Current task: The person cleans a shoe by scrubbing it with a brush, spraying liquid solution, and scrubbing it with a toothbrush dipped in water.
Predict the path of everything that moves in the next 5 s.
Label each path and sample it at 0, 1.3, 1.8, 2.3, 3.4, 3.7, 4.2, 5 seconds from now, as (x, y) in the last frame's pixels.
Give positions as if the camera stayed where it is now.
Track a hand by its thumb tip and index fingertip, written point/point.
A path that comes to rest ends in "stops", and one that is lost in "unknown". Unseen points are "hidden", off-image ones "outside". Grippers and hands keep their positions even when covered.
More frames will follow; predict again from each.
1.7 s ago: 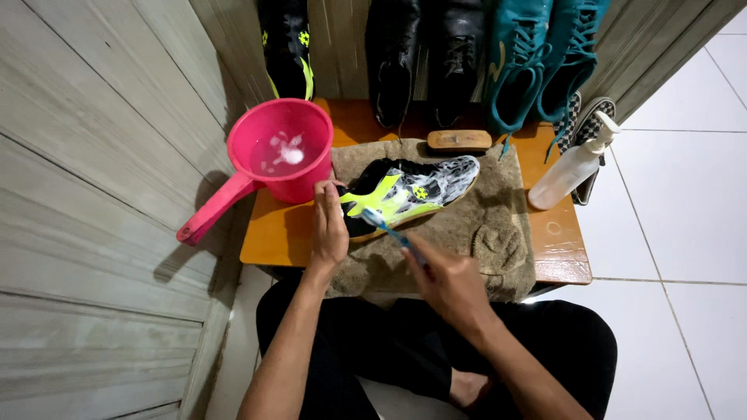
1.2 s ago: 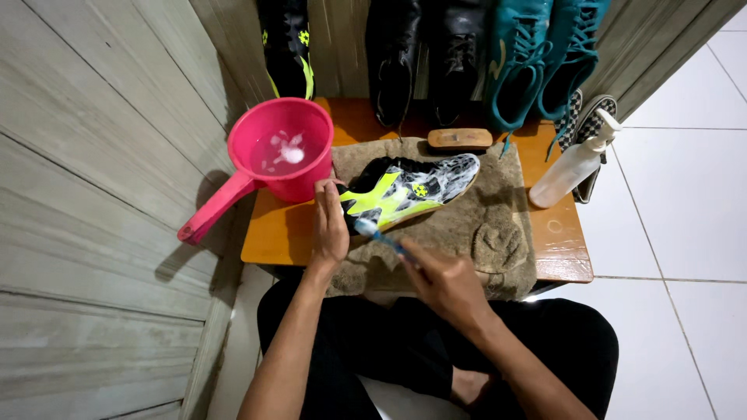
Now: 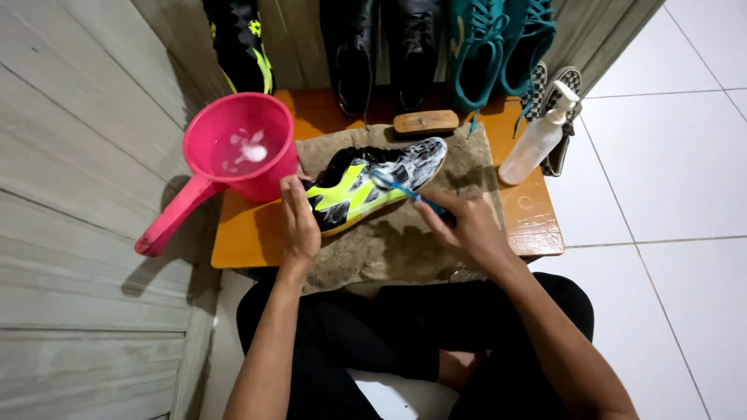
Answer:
black and neon yellow soapy shoe: (370, 184) (379, 197) (380, 197) (375, 188) (371, 179) (370, 179) (370, 177) (373, 183)
blue toothbrush: (410, 194) (469, 180) (460, 175) (468, 181) (458, 183) (459, 183) (450, 197) (460, 180)
left hand: (292, 186)/(312, 184) (324, 198)/(322, 195) (321, 196)/(322, 194) (309, 182)/(318, 185) (311, 176)/(325, 182) (305, 177)/(318, 181) stops
right hand: (420, 210)/(417, 198) (458, 198)/(461, 196) (451, 184)/(453, 180) (467, 194)/(466, 189) (449, 209)/(448, 200) (451, 200)/(451, 193) (447, 217)/(446, 208) (456, 199)/(454, 192)

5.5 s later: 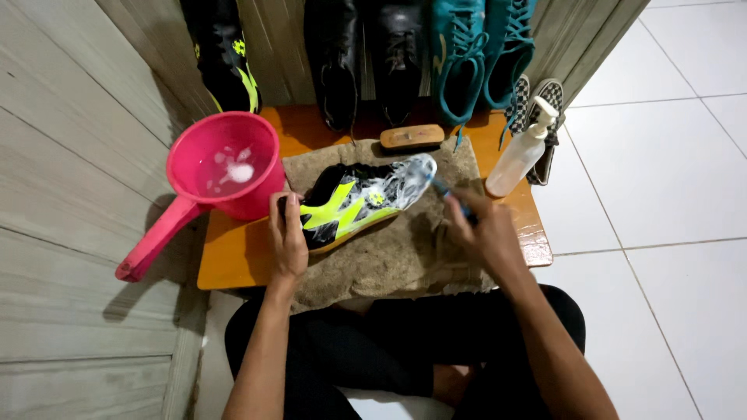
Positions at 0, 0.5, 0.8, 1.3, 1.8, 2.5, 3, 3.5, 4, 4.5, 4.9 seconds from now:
blue toothbrush: (446, 191) (422, 211) (413, 215) (405, 215) (384, 214) (369, 209) (338, 231) (340, 240) (367, 236) (361, 230) (352, 226)
left hand: (291, 198)/(302, 202) (293, 200)/(303, 203) (292, 199)/(303, 203) (295, 200)/(304, 202) (297, 201)/(304, 202) (278, 202)/(301, 202) (270, 203)/(302, 202) (275, 198)/(289, 187) (277, 199)/(282, 182) stops
right hand: (441, 203)/(439, 199) (430, 220)/(430, 214) (421, 225)/(420, 217) (410, 227)/(413, 223) (386, 227)/(387, 219) (371, 231)/(374, 222) (345, 251)/(349, 245) (354, 257)/(352, 249) (381, 261)/(383, 257) (366, 260)/(365, 251) (363, 242)/(361, 236)

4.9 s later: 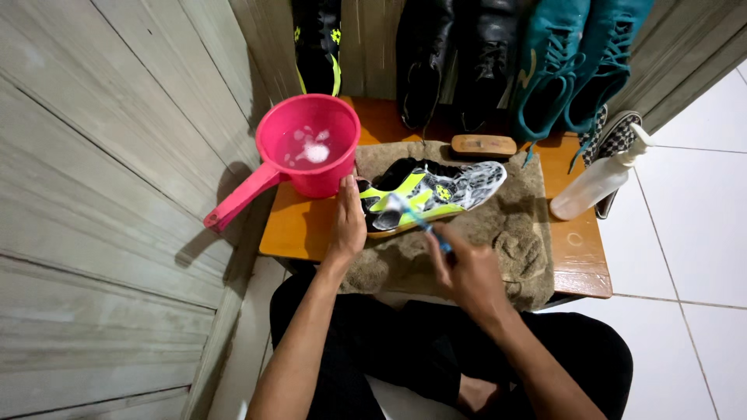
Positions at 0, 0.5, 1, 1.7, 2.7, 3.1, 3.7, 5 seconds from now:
blue toothbrush: (421, 222) (398, 237) (394, 208) (401, 251) (448, 210) (426, 232) (456, 229) (499, 224)
left hand: (352, 183)/(354, 169) (352, 179)/(356, 167) (353, 182)/(359, 171) (351, 184)/(353, 167) (358, 186)/(375, 190) (356, 181)/(371, 190) (361, 183)/(377, 186) (357, 183)/(372, 191)
right hand: (430, 239)/(428, 232) (412, 248)/(411, 239) (398, 228)/(400, 221) (411, 269)/(414, 259) (442, 234)/(446, 232) (433, 248)/(433, 240) (455, 250)/(455, 243) (499, 234)/(502, 227)

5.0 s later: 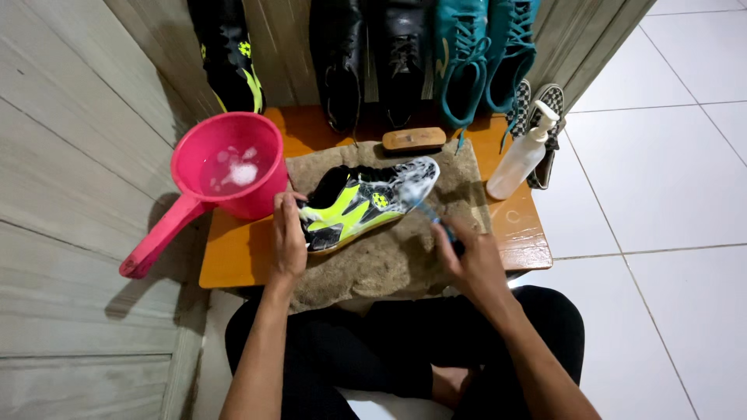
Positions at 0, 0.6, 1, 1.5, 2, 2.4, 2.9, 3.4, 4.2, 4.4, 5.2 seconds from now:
blue toothbrush: (433, 216) (450, 194) (455, 192) (427, 211) (421, 211) (395, 229) (387, 206) (415, 215) (374, 227) (397, 218) (427, 217)
left hand: (285, 199)/(306, 203) (290, 201)/(311, 204) (290, 201)/(312, 204) (289, 201)/(307, 205) (289, 202)/(308, 206) (287, 194)/(295, 188) (286, 199)/(304, 194) (288, 200)/(305, 197) (285, 198)/(305, 202) stops
right hand: (434, 226)/(437, 218) (444, 203)/(445, 201) (447, 204)/(449, 204) (423, 229)/(426, 226) (414, 233)/(416, 229) (404, 243)/(404, 234) (393, 220)/(384, 227) (414, 225)/(409, 236) (378, 241)/(381, 237) (393, 246)/(395, 240) (422, 238)/(427, 235)

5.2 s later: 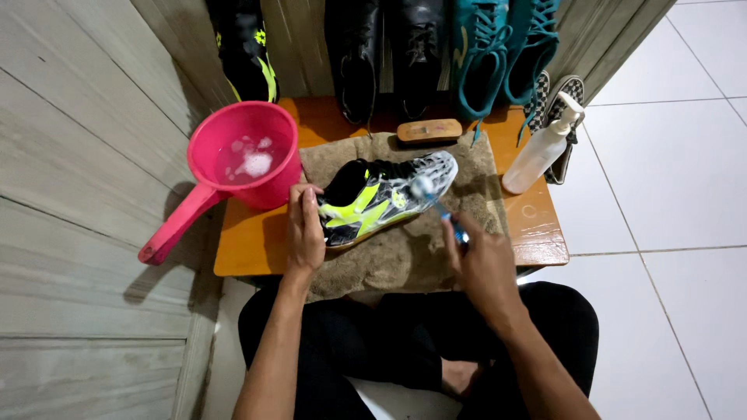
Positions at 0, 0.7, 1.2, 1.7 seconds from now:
blue toothbrush: (442, 211) (459, 199) (458, 182) (459, 201)
left hand: (305, 194)/(320, 196) (324, 199)/(325, 199) (325, 199)/(326, 200) (321, 188)/(330, 200)
right hand: (437, 232)/(442, 229) (455, 211)/(468, 216) (452, 194)/(457, 194) (463, 216)/(464, 211)

